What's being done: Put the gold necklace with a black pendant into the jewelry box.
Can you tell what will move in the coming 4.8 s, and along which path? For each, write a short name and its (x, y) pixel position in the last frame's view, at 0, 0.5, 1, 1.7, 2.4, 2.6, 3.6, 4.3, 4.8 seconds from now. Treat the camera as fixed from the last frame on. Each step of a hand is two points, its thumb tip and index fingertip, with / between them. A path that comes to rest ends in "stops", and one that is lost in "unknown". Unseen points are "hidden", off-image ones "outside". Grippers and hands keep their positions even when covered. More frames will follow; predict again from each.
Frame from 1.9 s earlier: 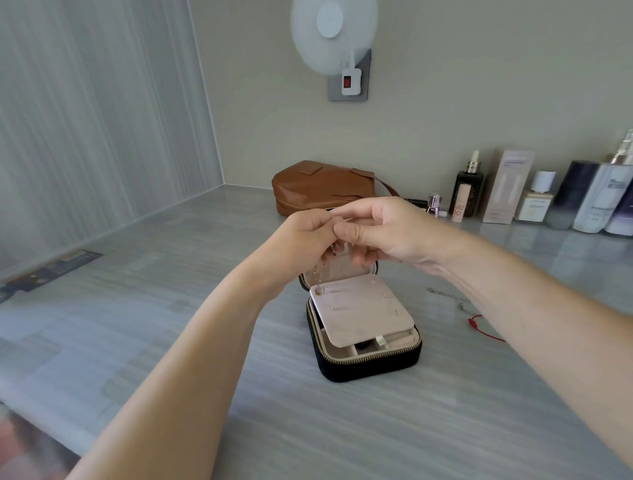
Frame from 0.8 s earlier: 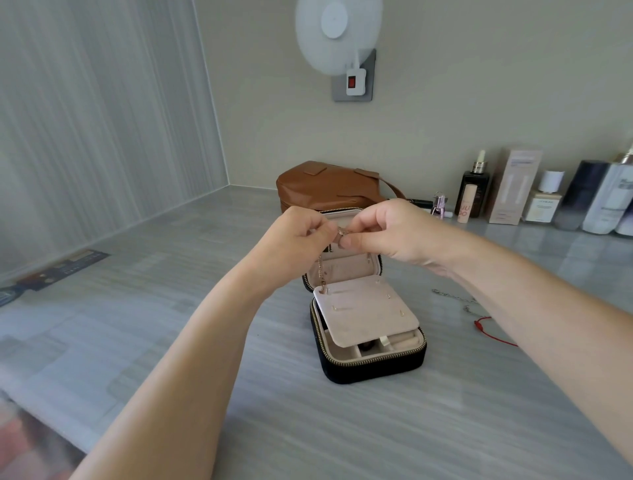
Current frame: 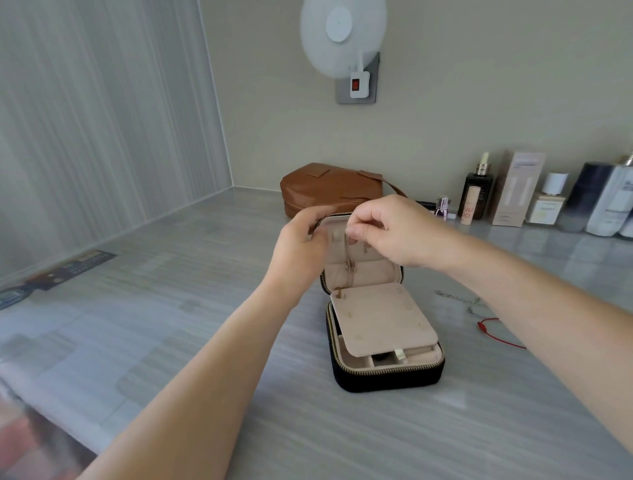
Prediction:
black jewelry box with pink lining: (378, 313) (407, 328) (409, 328) (409, 335) (409, 336) (410, 336) (413, 338) (405, 335) (416, 345)
gold necklace with black pendant: (349, 262) (364, 271) (364, 269) (368, 268) stops
left hand: (321, 229)/(340, 203) (364, 246)/(371, 211) (363, 238)/(367, 219) (365, 238)/(368, 224) (358, 232)/(361, 226) (358, 232)/(363, 226) (369, 247)/(371, 220) (379, 255)/(368, 218) (468, 255)/(457, 200)
right hand: (343, 225)/(348, 242) (350, 225)/(355, 235) (358, 217)/(380, 223) (388, 227)/(406, 255) (369, 232)/(376, 236) (369, 230)/(378, 233) (383, 225)/(391, 238) (441, 280)/(442, 256) outside

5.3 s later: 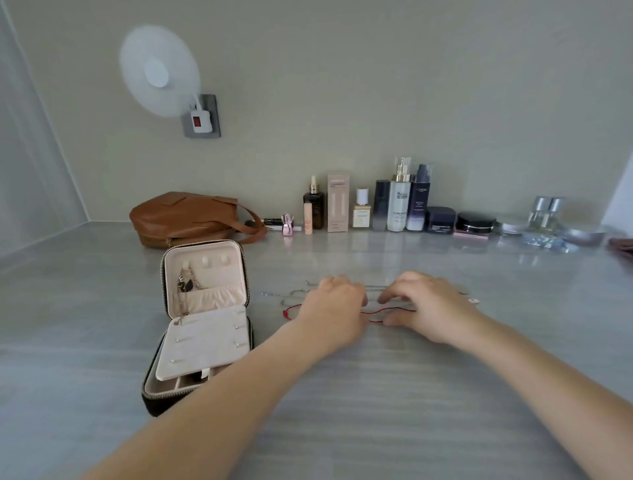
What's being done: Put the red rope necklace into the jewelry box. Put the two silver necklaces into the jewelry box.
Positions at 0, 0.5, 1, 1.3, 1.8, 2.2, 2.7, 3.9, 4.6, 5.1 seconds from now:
red rope necklace: (374, 314) (372, 291) (314, 260) (295, 246) (275, 261) (243, 273) (226, 288) (190, 266) (199, 283) (199, 283)
left hand: (364, 310)/(364, 297) (364, 282)/(363, 288) (304, 221)/(329, 236) (262, 244)/(275, 261) (226, 246)/(233, 265) (205, 252)/(201, 278) (187, 247)/(181, 216) (196, 245)/(193, 238) (218, 276)/(189, 225) (304, 279)/(297, 247)
right hand: (377, 316)/(374, 297) (364, 296)/(366, 295) (296, 200)/(300, 209) (258, 198)/(263, 207) (203, 275)/(207, 233) (206, 271)/(206, 259) (201, 257)/(199, 257) (210, 240)/(233, 260) (342, 282)/(353, 281) (366, 302)/(369, 278)

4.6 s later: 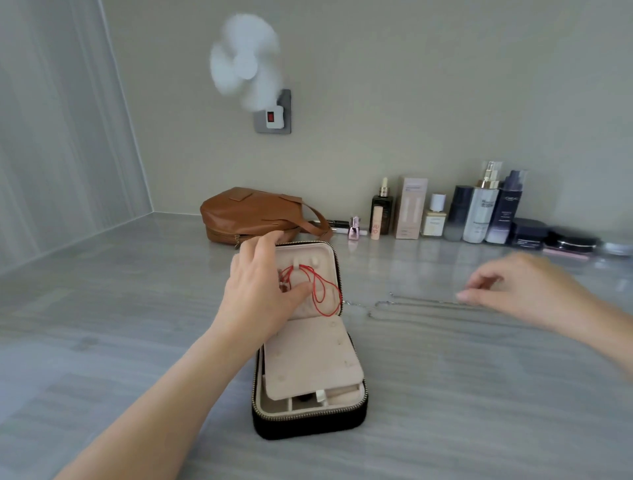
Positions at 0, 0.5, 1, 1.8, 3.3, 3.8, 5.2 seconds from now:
two silver necklaces: (440, 309) (440, 309) (461, 318) (459, 304) (404, 291) (324, 276) (313, 281)
left hand: (311, 281)/(282, 224) (420, 295)/(405, 256) (468, 327)/(468, 312) (470, 290)/(468, 296) (435, 255)/(433, 284) (336, 257)/(331, 282) (311, 248)/(304, 237)
right hand: (450, 300)/(464, 299) (467, 322)/(463, 295) (473, 318)/(472, 313) (472, 301)/(473, 307) (417, 309)/(406, 271) (338, 250)/(346, 272) (315, 243)/(328, 240)

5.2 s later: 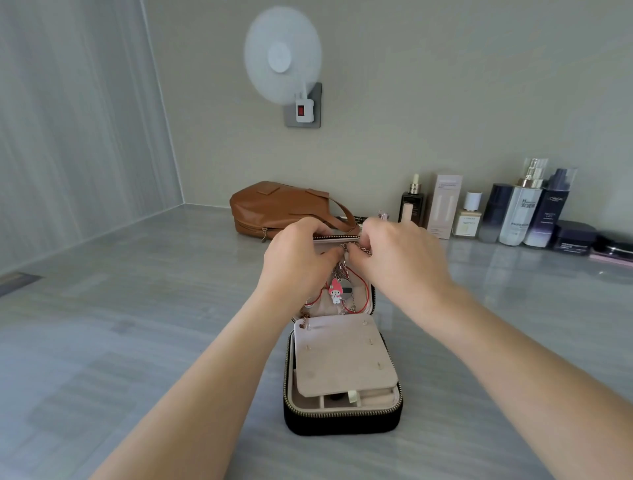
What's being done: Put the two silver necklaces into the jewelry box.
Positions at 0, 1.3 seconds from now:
right hand: (347, 238)/(359, 236) (348, 245)/(379, 264)

